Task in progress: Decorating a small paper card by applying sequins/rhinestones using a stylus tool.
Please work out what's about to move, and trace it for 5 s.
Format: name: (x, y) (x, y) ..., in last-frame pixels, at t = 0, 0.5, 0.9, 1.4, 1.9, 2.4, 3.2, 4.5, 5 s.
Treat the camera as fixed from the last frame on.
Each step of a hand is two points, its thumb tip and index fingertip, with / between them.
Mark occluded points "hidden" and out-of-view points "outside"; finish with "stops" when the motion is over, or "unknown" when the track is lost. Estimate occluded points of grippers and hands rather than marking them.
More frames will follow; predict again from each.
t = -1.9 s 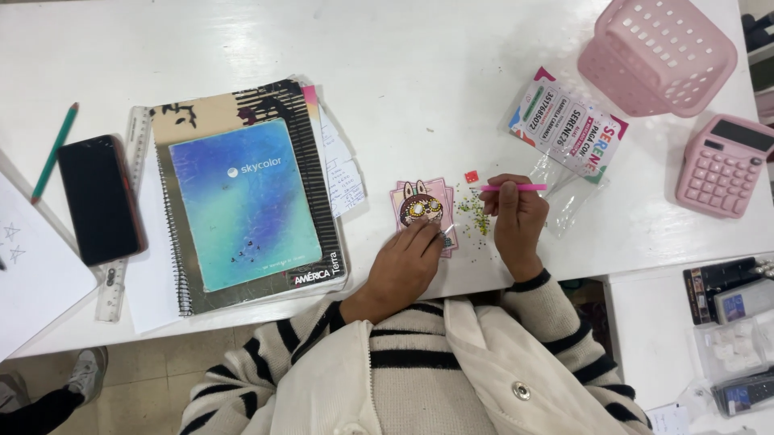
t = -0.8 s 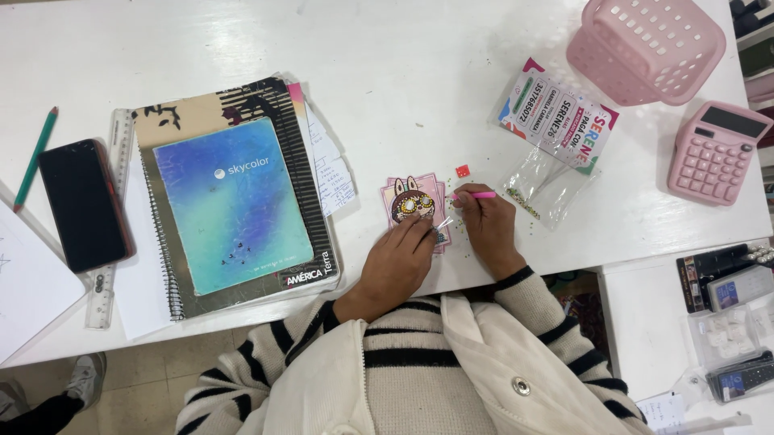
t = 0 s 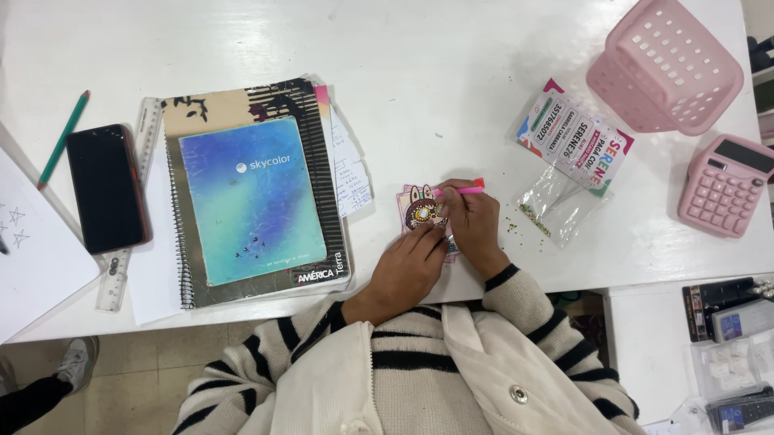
pink stylus pen: (461, 191) (446, 194) (443, 195) (482, 189) (527, 224) (494, 224) (491, 211) (440, 196) (441, 196)
right hand: (448, 187)/(441, 189) (433, 191)/(430, 189) (431, 193)/(429, 191) (474, 184)/(465, 182) (524, 218)/(509, 222) (482, 217)/(479, 220) (480, 206)/(472, 206) (428, 195)/(426, 193) (429, 194)/(426, 192)

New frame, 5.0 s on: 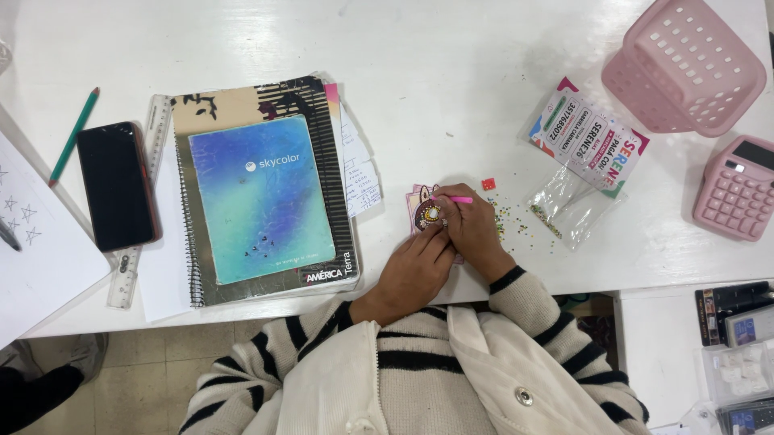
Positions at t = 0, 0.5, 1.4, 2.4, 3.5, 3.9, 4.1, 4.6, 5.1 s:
pink stylus pen: (452, 199) (508, 181) (511, 195) (515, 202) (489, 213) (473, 209) (485, 209) (469, 203) (486, 198)
right hand: (440, 197)/(437, 195) (506, 178)/(490, 175) (506, 193)/(492, 179) (510, 199)/(495, 195) (477, 206)/(473, 202) (466, 220)/(453, 212) (471, 213)/(467, 207) (451, 211)/(455, 202) (468, 208)/(470, 199)

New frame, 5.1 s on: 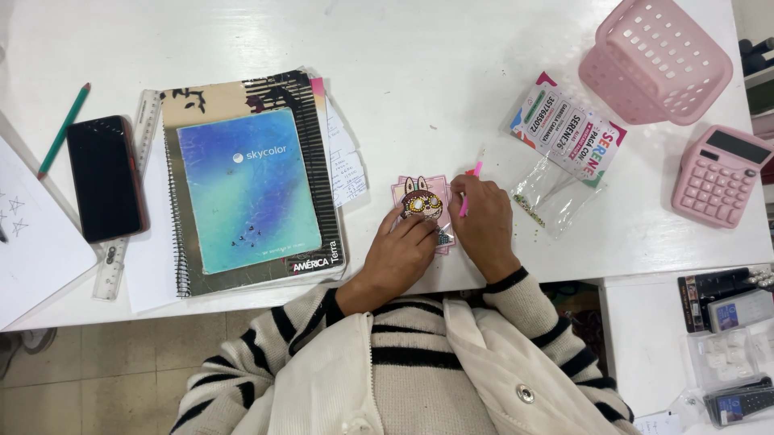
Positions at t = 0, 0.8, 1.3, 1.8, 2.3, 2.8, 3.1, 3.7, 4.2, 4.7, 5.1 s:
pink stylus pen: (472, 185) (464, 187) (471, 218) (455, 221) (455, 221) (458, 223) (460, 216) (451, 186) (443, 183) (465, 183) (450, 187)
right hand: (455, 196)/(456, 187) (446, 198)/(449, 186) (461, 212)/(456, 206) (447, 222)/(449, 216) (446, 222)/(450, 217) (451, 225)/(452, 218) (454, 215)/(455, 209) (438, 201)/(438, 184) (440, 205)/(433, 190) (453, 200)/(455, 190) (440, 200)/(446, 198)

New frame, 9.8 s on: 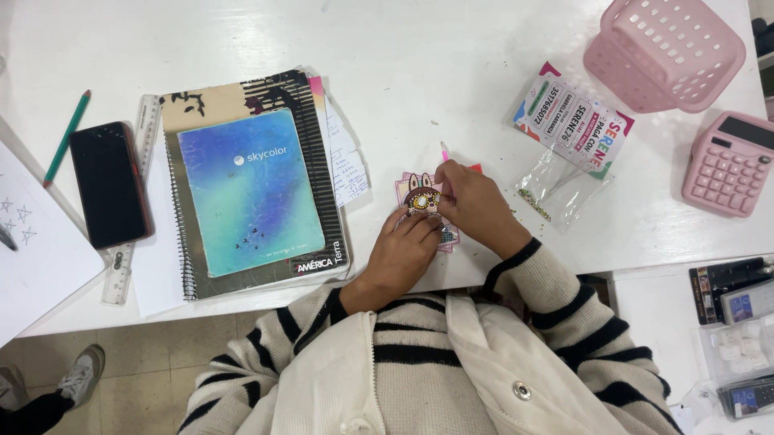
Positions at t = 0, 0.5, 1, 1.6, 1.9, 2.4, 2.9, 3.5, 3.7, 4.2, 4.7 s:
pink stylus pen: (451, 173) (455, 173) (449, 169) (450, 165) (450, 165) (453, 165) (453, 166) (458, 159) (482, 154) (472, 170) (465, 164)
left hand: (433, 243)/(436, 231) (434, 242)/(436, 233) (434, 241)/(437, 232) (432, 238)/(439, 224) (431, 242)/(439, 228) (434, 242)/(441, 227) (435, 241)/(443, 228) (440, 237)/(446, 223) stops
right hand: (439, 202)/(442, 182) (446, 198)/(447, 184) (443, 194)/(440, 180) (445, 184)/(441, 175) (444, 188)/(442, 176) (441, 197)/(443, 176) (444, 194)/(446, 178) (451, 186)/(448, 170) (473, 176)/(467, 158) (456, 188)/(459, 170) (452, 187)/(457, 171)

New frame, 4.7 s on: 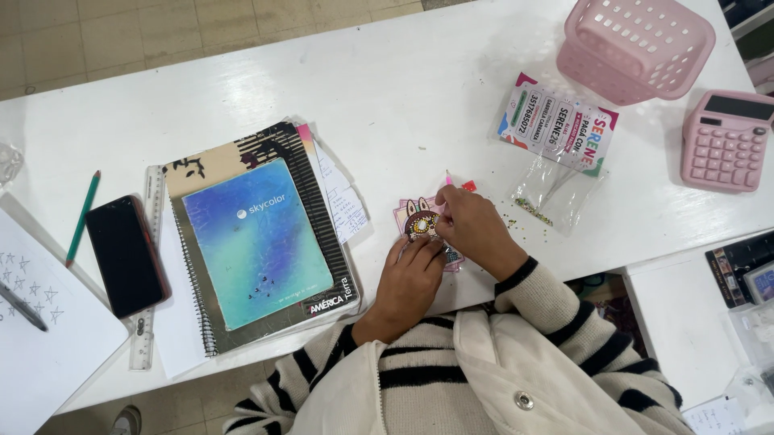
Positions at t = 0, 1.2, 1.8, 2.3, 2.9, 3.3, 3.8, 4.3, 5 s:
pink stylus pen: (450, 197) (438, 215) (430, 213) (435, 218) (438, 220) (462, 212) (464, 215) (460, 206) (472, 207)
right hand: (441, 221)/(443, 205) (453, 226)/(428, 227) (452, 228)/(428, 225) (451, 228)/(432, 228) (456, 228)/(435, 232) (464, 231)/(459, 223) (455, 231)/(454, 223) (452, 227)/(451, 218) (464, 220)/(461, 211)

